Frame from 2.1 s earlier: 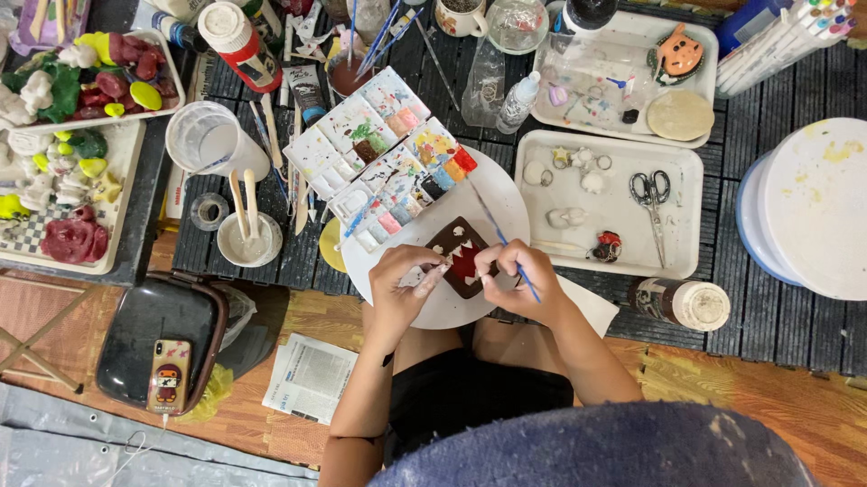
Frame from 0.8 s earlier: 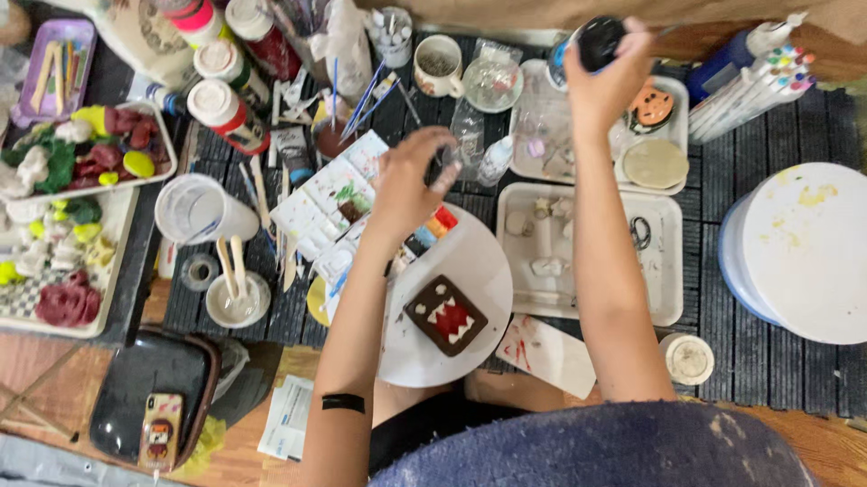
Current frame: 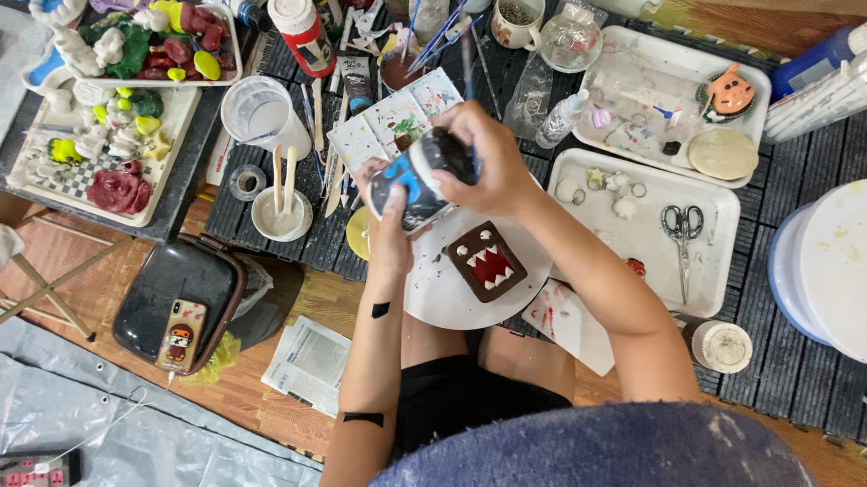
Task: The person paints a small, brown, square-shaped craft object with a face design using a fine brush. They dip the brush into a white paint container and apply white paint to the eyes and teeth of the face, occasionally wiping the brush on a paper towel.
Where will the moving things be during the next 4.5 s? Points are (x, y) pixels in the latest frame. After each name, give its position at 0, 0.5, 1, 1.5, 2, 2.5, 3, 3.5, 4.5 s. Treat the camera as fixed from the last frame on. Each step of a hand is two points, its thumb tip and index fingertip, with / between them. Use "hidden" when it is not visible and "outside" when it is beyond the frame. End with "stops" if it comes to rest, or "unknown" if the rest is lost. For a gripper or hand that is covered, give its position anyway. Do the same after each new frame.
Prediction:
fine blue-handled paintbrush: (469, 84) (565, 61) (642, 113) (671, 177) (650, 211) (585, 189) (629, 258) (606, 267) (499, 252)
white paint jar with black and blue label: (410, 187) (490, 169) (585, 191) (543, 208) (528, 212) (438, 221) (430, 228) (427, 230) (427, 234)
black round jar lid: (448, 160) (538, 143) (630, 171) (601, 215) (580, 234) (549, 219) (542, 224) stops
left hand: (398, 180)/(377, 154) (509, 181)/(463, 137) (602, 224)/(568, 169) (535, 173)/(544, 174) (505, 170)/(524, 181) (390, 190)/(439, 180) (386, 220)/(419, 187) (384, 221)/(414, 192) (391, 225)/(416, 196)
right hand: (435, 176)/(449, 135) (535, 151)/(549, 127) (653, 158)/(634, 166) (586, 230)/(622, 205) (574, 221)/(606, 226) (532, 221)/(558, 218) (648, 274)/(631, 223) (625, 278)/(627, 265) (515, 259)/(513, 254)

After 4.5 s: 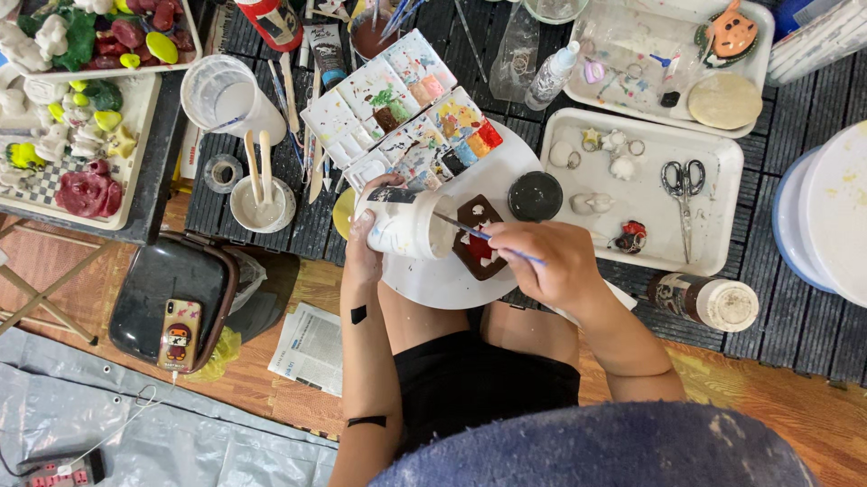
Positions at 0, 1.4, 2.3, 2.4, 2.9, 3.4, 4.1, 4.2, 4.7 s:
fine blue-handled paintbrush: (485, 237) (406, 126) (465, 139) (457, 185) (395, 220) (402, 220) (431, 197) (441, 186) (403, 119)
white paint jar with black and blue label: (406, 223) (350, 237) stops
left hand: (368, 214)/(394, 178) (314, 262)/(316, 218) (300, 257)/(315, 213) (297, 255)/(316, 211) (301, 249)/(322, 204) (307, 249)/(325, 204) (299, 251)/(319, 206) stops
right hand: (502, 243)/(500, 239) (416, 122)/(413, 115) (464, 141)/(457, 138) (459, 182)/(453, 180) (418, 224)/(407, 218) (423, 222)/(415, 217) (466, 181)/(458, 180) (473, 170)/(465, 169) (413, 109)/(410, 107)

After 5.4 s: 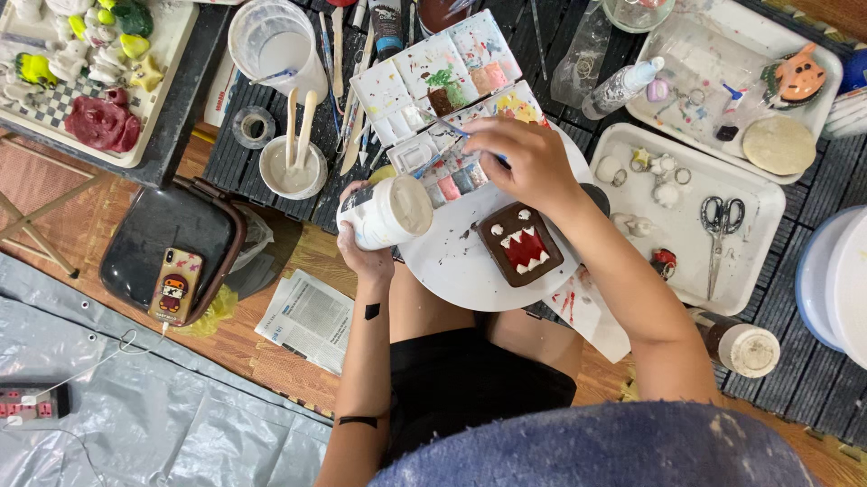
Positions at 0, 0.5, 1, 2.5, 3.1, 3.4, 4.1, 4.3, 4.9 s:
fine blue-handled paintbrush: (469, 138) (479, 215) (470, 207) (468, 135) (659, 171) (614, 180) (630, 186) (602, 192) (611, 186)
white paint jar with black and blue label: (386, 212) (390, 216) (394, 218) (385, 214) (390, 216) (419, 224) (441, 232) (520, 254) (540, 253)
black round jar lid: (596, 200) (596, 200) (596, 200) (596, 200) (596, 200) (599, 214) (622, 226) (607, 258) (613, 268)
left hand: (343, 224)/(358, 183) (349, 226)/(364, 181) (356, 223)/(367, 178) (340, 223)/(360, 181) (343, 226)/(359, 182) (368, 230)/(385, 188) (395, 234)/(407, 191) (481, 265)/(473, 210) (511, 234)/(512, 208)
right hand: (478, 146)/(471, 144) (504, 222)/(497, 216) (495, 198)/(484, 203) (486, 146)/(478, 142) (632, 204)/(646, 202) (572, 227)/(608, 216) (577, 253)/(627, 226) (569, 291)/(618, 242) (572, 300)/(635, 249)

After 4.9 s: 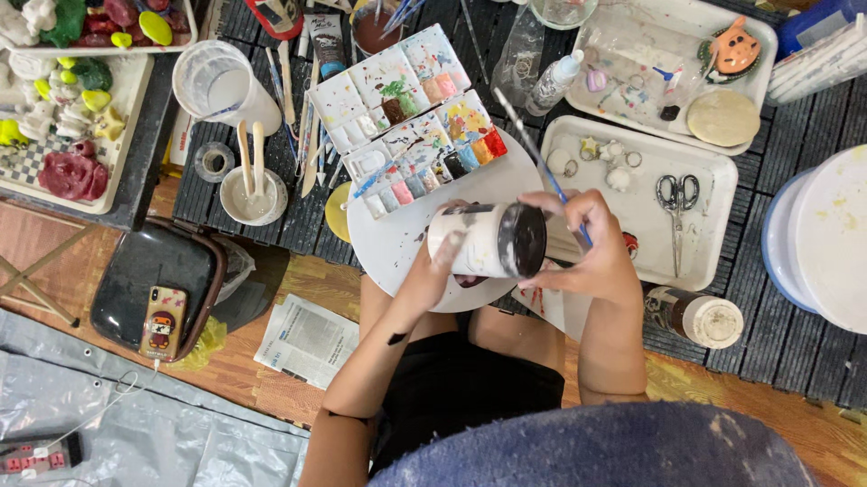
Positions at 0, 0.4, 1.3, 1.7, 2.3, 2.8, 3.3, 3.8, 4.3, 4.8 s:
fine blue-handled paintbrush: (545, 169) (546, 174) (603, 131) (612, 140) (643, 257) (644, 232) (618, 228) (569, 238) (539, 230) (536, 229)
white paint jar with black and blue label: (477, 239) (487, 249) (554, 238) (552, 235) (519, 45) (502, 30) (503, 37) (484, 38) hidden hidden
black round jar lid: (523, 241) (533, 229) (604, 220) (592, 229) (519, 26) (502, 13) (497, 20) (481, 24) hidden hidden
left hand: (459, 226)/(466, 203) (499, 269)/(463, 229) (555, 280)/(525, 217) (544, 270)/(548, 192) (538, 71)/outside (502, 58)/outside (506, 71)/outside (475, 280)/(444, 233) (490, 308)/(444, 209) (483, 305)/(444, 213)
right hand: (526, 283)/(575, 226) (539, 265)/(572, 213) (599, 203)/(616, 196) (574, 210)/(607, 215) (652, 296)/(642, 269) (687, 271)/(657, 256) (659, 251)/(641, 243) (595, 235)/(581, 228) (556, 222)/(544, 227) (543, 219)/(533, 225)

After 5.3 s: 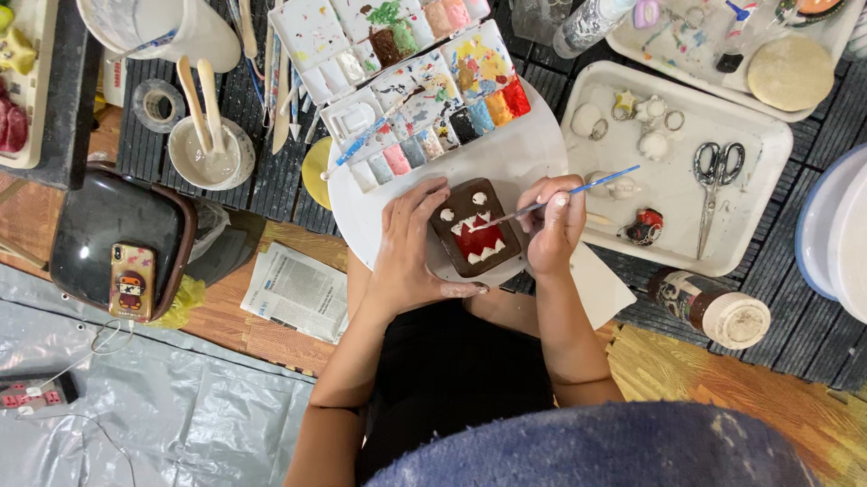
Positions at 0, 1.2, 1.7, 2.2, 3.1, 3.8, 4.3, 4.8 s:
fine blue-handled paintbrush: (553, 199) (549, 215) (548, 205) (553, 202) (562, 225) (587, 297) (556, 291) (590, 306)
paint-stained paper towel: (596, 287) (596, 287) (596, 287) (596, 287) (596, 287) (596, 287) (618, 280) (627, 297)
left hand: (485, 292)/(442, 190) (485, 294)/(445, 187) (485, 291)/(443, 187) (484, 292)/(444, 189) (452, 260)/(410, 207) (582, 310)/(597, 313) (560, 298)/(568, 297) (588, 319)/(594, 301)
right hand: (565, 188)/(547, 190) (555, 213)/(540, 206) (555, 200)/(541, 198) (564, 191)/(549, 189) (569, 228)/(572, 220) (575, 297)/(595, 282) (612, 280)/(617, 277) (624, 299)/(614, 266)

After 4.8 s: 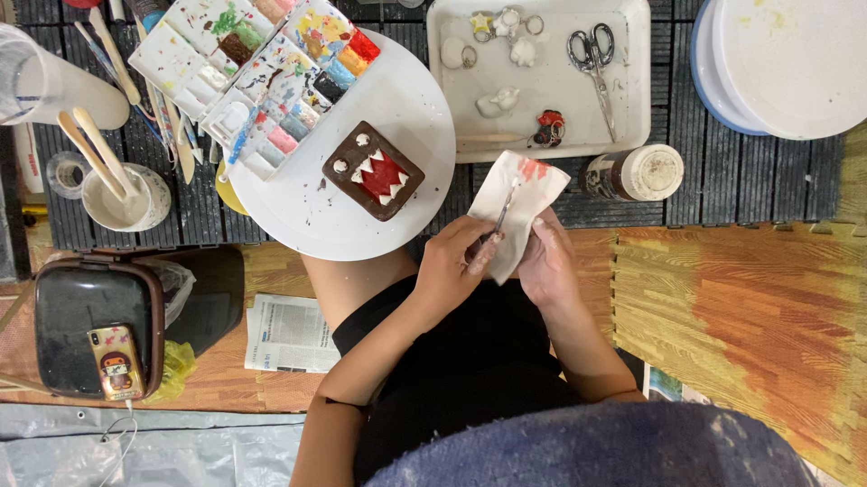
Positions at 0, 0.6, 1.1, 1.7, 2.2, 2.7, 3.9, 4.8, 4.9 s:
fine blue-handled paintbrush: (493, 233) (489, 228) (469, 212) (485, 240) (493, 235) (491, 241) (503, 262) (454, 233) (456, 230)
paint-stained paper towel: (516, 211) (512, 201) (521, 206) (528, 192) (523, 183) (525, 182) (508, 189) (529, 193) (527, 195)
left hand: (495, 245)/(495, 227) (492, 235)/(487, 221) (469, 227)/(470, 217) (490, 247)/(491, 235) (492, 254)/(493, 239) (487, 252)/(490, 250) (487, 266)/(490, 299) (452, 234)/(468, 261) (453, 231)/(469, 258)
right hand: (540, 222)/(525, 196) (534, 213)/(519, 184) (549, 209)/(531, 185) (547, 200)/(539, 185) (549, 202)/(538, 173) (546, 200)/(535, 166) (544, 197)/(532, 171) (551, 215)/(546, 211) (559, 225)/(547, 233)

